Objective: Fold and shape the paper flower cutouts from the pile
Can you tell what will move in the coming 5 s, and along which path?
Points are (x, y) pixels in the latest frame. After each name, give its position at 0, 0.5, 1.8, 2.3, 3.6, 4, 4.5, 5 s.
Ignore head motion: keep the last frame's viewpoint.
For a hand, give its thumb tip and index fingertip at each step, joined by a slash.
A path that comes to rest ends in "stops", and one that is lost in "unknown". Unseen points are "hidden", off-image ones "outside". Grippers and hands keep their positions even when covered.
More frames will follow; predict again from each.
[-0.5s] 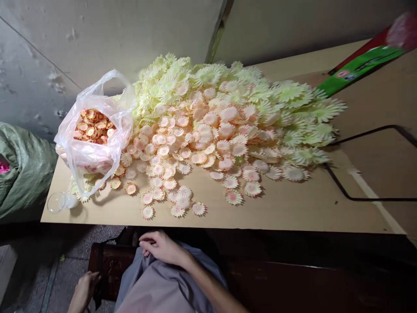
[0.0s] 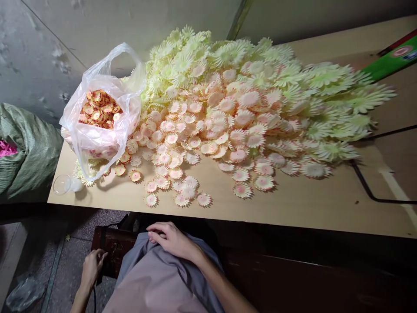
red-edged orange paper flower cutout: (136, 177) (136, 177) (136, 166) (179, 120) (172, 124) (176, 124) (178, 124) (174, 126)
left hand: (106, 253)/(104, 259) (109, 248)/(105, 254) (138, 164)/(139, 159) (182, 117)/(176, 118) (173, 121)/(167, 120) (178, 123)/(176, 119) (178, 133)/(173, 117) (180, 136)/(175, 117)
right hand: (149, 233)/(145, 233) (166, 236)/(159, 234) (190, 111)/(188, 115) (188, 115)/(186, 115) (177, 122)/(182, 134) (185, 117)/(186, 132) (191, 115)/(185, 124) (182, 121)/(180, 125)

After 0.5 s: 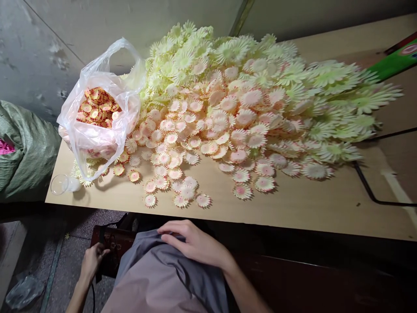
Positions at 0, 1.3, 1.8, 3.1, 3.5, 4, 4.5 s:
red-edged orange paper flower cutout: (134, 177) (134, 166) (178, 119) (171, 122) (175, 123) (177, 123) (173, 125)
left hand: (107, 247)/(103, 253) (136, 164)/(137, 159) (181, 116)/(175, 116) (172, 120)/(166, 118) (177, 122)/(175, 118) (177, 132)/(172, 115) (180, 135)/(174, 115)
right hand: (164, 236)/(157, 235) (189, 110)/(187, 114) (188, 113)/(186, 114) (176, 121)/(181, 133) (184, 116)/(185, 131) (190, 114)/(184, 123) (181, 120)/(179, 124)

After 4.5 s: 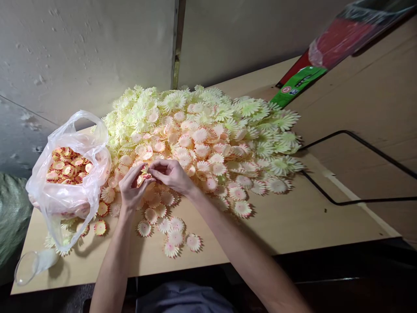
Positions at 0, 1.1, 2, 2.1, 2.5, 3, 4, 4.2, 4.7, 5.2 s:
left hand: (153, 182)/(144, 165) (145, 175)/(141, 165) (139, 173)/(137, 162) (141, 173)/(137, 163) (147, 177)/(139, 164) stops

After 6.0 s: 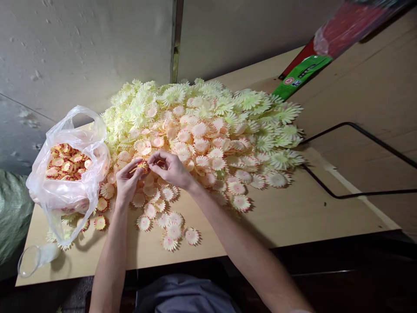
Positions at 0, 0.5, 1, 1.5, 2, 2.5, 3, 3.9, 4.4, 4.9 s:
red-edged orange paper flower cutout: (144, 164) (144, 166) (145, 163) (141, 162) (146, 166) (143, 165) (142, 164) (128, 164) (129, 192) (123, 200)
left hand: (142, 169)/(140, 160) (144, 171)/(143, 162) (140, 169)/(138, 162) (139, 168)/(136, 160) (146, 174)/(143, 165) (140, 168)/(137, 163) (136, 167)/(134, 162) (123, 164)/(116, 159) (123, 194)/(117, 187) (115, 203)/(116, 197)
right hand: (150, 166)/(149, 165) (147, 168)/(149, 166) (152, 163)/(154, 162) (153, 165)/(146, 168) (151, 167)/(150, 164) (148, 167)/(151, 165) (149, 166)/(149, 165) (141, 169)/(141, 167) (141, 196)/(139, 195) (174, 177)/(176, 174)

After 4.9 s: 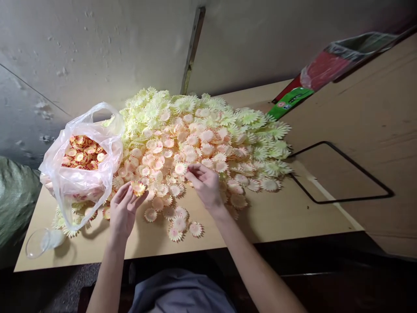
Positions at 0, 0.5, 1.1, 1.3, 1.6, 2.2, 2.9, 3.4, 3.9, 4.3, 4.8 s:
red-edged orange paper flower cutout: (138, 189) (157, 170) (139, 169) (139, 172) (141, 169) (152, 155) (150, 156) (153, 153) stops
pale pink paper flower cutout: (181, 169) (165, 168) (177, 152) (168, 156) (161, 153) (164, 152) (155, 156) (156, 150) stops
left hand: (132, 191)/(130, 186) (160, 173)/(156, 171) (139, 166)/(140, 169) (141, 169)/(142, 169) (148, 167)/(147, 166) (158, 155)/(149, 157) (155, 156)/(148, 157) (155, 152)/(154, 152) stops
right hand: (186, 173)/(187, 170) (159, 171)/(158, 167) (176, 153)/(180, 148) (165, 161)/(168, 162) (159, 156)/(164, 162) (169, 152)/(166, 158) (157, 159)/(158, 152) (158, 151)/(163, 149) (161, 149)/(159, 151) (159, 152)/(157, 151) (158, 153)/(159, 152)

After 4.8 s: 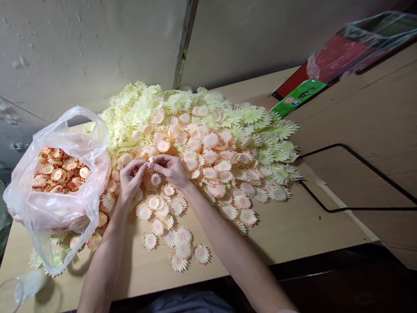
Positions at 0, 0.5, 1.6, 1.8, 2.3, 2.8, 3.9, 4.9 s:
red-edged orange paper flower cutout: (148, 163) (148, 164) (150, 164) (149, 163) (137, 160) (134, 163) (150, 164) (151, 164)
pale pink paper flower cutout: (150, 160) (150, 161) (151, 162) (151, 161) (139, 159) (136, 162) (153, 162) (153, 162)
left hand: (148, 166)/(149, 166) (147, 165)/(147, 165) (151, 168)/(147, 165) (147, 165)/(144, 166) (139, 161)/(138, 162) (139, 161)/(136, 158) (149, 169)/(148, 163) (152, 171)/(148, 162)
right hand: (152, 167)/(152, 164) (149, 169)/(151, 166) (151, 167)/(157, 159) (152, 163)/(157, 158) (147, 209)/(150, 198) (147, 204)/(149, 201) (156, 163)/(157, 169) (153, 166)/(164, 177)

